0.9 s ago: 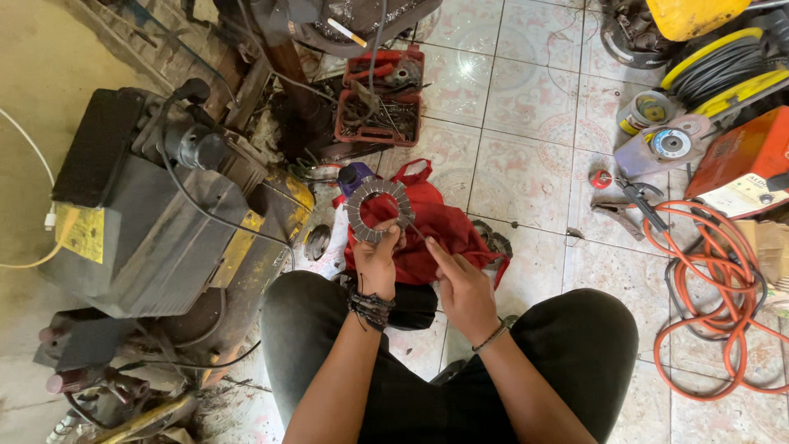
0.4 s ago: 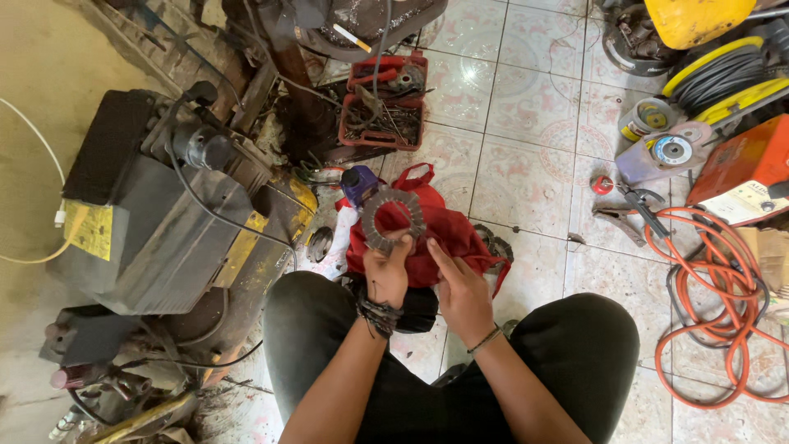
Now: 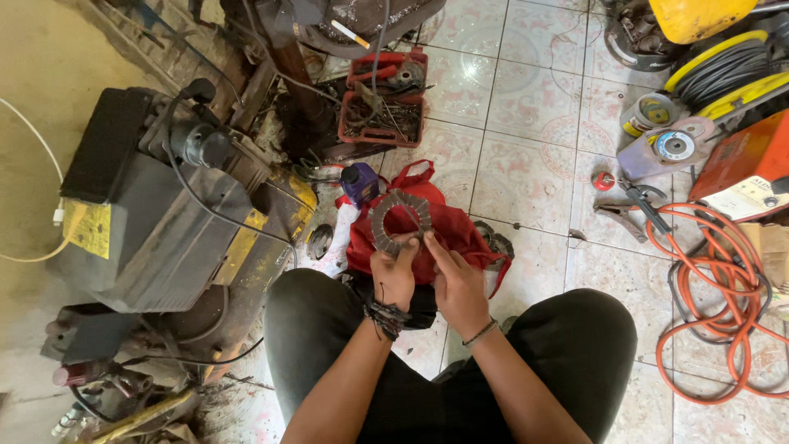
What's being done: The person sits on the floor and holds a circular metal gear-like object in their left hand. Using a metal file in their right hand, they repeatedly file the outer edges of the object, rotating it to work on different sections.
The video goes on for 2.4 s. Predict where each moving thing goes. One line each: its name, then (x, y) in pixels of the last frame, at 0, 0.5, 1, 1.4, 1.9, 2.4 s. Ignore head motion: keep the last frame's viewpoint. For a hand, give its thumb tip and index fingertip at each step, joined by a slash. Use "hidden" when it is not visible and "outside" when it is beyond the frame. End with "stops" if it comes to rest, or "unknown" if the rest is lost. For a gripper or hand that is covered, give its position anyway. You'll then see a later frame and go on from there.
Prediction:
toothed metal ring: (399, 221) (392, 222) (360, 211) (364, 205) (392, 213) (404, 161)
long metal file: (427, 234) (424, 240) (424, 248) (437, 236) (464, 228) (505, 192)
left hand: (421, 233)/(426, 237) (410, 232)/(415, 244) (379, 221)/(385, 225) (381, 220)/(388, 227) (407, 230)/(409, 225) (417, 190)/(416, 181)
right hand: (442, 266)/(421, 234) (444, 269)/(424, 238) (447, 277)/(425, 247) (456, 268)/(441, 241) (468, 253)/(472, 224) (516, 175)/(498, 159)

